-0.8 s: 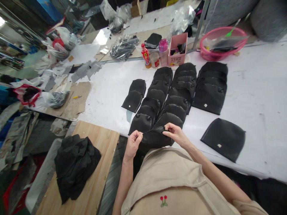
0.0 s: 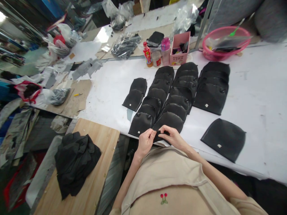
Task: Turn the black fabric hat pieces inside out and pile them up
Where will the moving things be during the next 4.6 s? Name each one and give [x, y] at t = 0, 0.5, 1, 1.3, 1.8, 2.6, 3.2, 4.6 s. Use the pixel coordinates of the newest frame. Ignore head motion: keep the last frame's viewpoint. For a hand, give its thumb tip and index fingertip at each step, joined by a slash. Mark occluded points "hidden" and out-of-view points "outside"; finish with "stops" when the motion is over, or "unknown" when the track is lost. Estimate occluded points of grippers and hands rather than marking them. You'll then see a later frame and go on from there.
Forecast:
black fabric hat piece: [158, 137] [158, 144] [159, 143] [160, 143] [162, 143] [162, 144] [161, 143] [163, 142]
left hand: [156, 132]/[155, 139] [159, 133]/[156, 137] [159, 134]/[156, 137] [161, 136]/[158, 139] [161, 137]/[159, 140] [161, 136]/[159, 139] [160, 136]/[159, 139] [164, 139]/[163, 140]
right hand: [158, 135]/[163, 135] [160, 136]/[161, 139] [161, 133]/[163, 135] [160, 136]/[162, 133] [160, 136]/[162, 133] [162, 136]/[161, 132] [163, 138]/[164, 139] [163, 132]/[165, 134]

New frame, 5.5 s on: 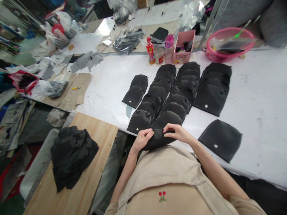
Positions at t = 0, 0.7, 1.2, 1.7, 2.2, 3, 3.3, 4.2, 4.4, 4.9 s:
left hand: [153, 131]/[152, 138] [152, 131]/[149, 139] [155, 133]/[150, 140] [156, 134]/[151, 140] [148, 129]/[144, 137] [151, 129]/[150, 135] [152, 130]/[151, 135] [153, 129]/[152, 134] [153, 129]/[151, 133] [151, 130]/[149, 133]

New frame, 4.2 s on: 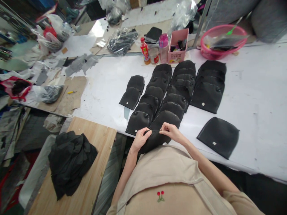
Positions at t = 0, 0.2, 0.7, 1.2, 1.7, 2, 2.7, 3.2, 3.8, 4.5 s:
black fabric hat piece: [154, 140] [154, 140] [154, 140] [155, 139] [157, 137] [158, 129] [158, 134] [158, 135] [160, 130] [150, 128]
left hand: [152, 131]/[150, 135] [151, 131]/[150, 135] [149, 132]/[148, 135] [146, 130]/[145, 135] [146, 130]/[146, 135] [150, 130]/[148, 131] [152, 127]/[145, 133] [148, 129]/[142, 134] [155, 125]/[149, 130] [134, 123]/[139, 127]
right hand: [159, 132]/[163, 132] [160, 134]/[163, 131] [162, 134]/[164, 132] [166, 127]/[168, 128] [170, 122]/[173, 128] [165, 117]/[170, 124] [166, 118]/[170, 125] [166, 118]/[171, 125] [169, 112]/[174, 120] [162, 122]/[162, 127]

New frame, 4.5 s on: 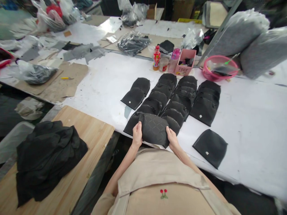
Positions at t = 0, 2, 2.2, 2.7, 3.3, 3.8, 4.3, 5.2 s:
black fabric hat piece: [153, 130] hidden hidden [57, 134] stops
black fabric hat piece: [211, 148] [214, 150] [202, 147] [179, 136] [161, 133] [167, 135] [159, 135] [148, 134]
left hand: [141, 122]/[144, 127] [129, 126]/[131, 126] [168, 144]/[167, 139] [174, 136]/[176, 132] [152, 134]/[152, 128] [150, 141]/[148, 129] [153, 138]/[156, 132] [136, 126]/[137, 123]
right hand: [167, 125]/[165, 130] [200, 151]/[198, 150] [194, 143]/[193, 143] [198, 135]/[202, 133] [178, 132]/[178, 131] [182, 135]/[184, 136] [169, 126]/[172, 125] [162, 129]/[165, 117]

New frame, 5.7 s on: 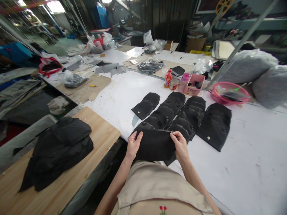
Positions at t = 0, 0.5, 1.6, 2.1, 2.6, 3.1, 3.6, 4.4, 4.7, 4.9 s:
black fabric hat piece: [155, 145] [156, 145] [160, 144] [157, 149] [161, 149] [160, 152] [161, 153] [165, 156] stops
left hand: [143, 133]/[145, 132] [142, 133]/[143, 137] [155, 142]/[154, 138] [152, 141]/[151, 146] [158, 142]/[158, 144] [164, 142]/[162, 145] [164, 144]/[161, 146] [166, 147]/[163, 150] stops
right hand: [171, 133]/[172, 136] [173, 133]/[175, 136] [169, 135]/[170, 138] [166, 141]/[170, 140] [164, 145]/[167, 146] [165, 147]/[166, 148] [165, 148]/[166, 149] [168, 148]/[168, 143] [170, 145]/[167, 144] [169, 155]/[169, 150]

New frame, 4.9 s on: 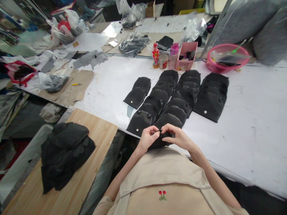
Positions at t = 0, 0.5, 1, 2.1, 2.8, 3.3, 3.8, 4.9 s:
black fabric hat piece: [162, 139] [160, 138] [159, 138] [157, 135] [156, 135] [156, 135] [156, 134] [156, 138]
left hand: [161, 132]/[159, 135] [162, 137]/[161, 135] [160, 135]/[159, 138] [150, 128]/[148, 133] [145, 126]/[141, 131] [144, 126]/[141, 132] [149, 130]/[148, 128] [160, 130]/[158, 133]
right hand: [163, 139]/[163, 134] [162, 131]/[164, 132] [161, 132]/[163, 133] [165, 130]/[168, 132] [168, 128]/[171, 131] [167, 126]/[170, 129] [161, 128]/[166, 131] [159, 134]/[163, 135]

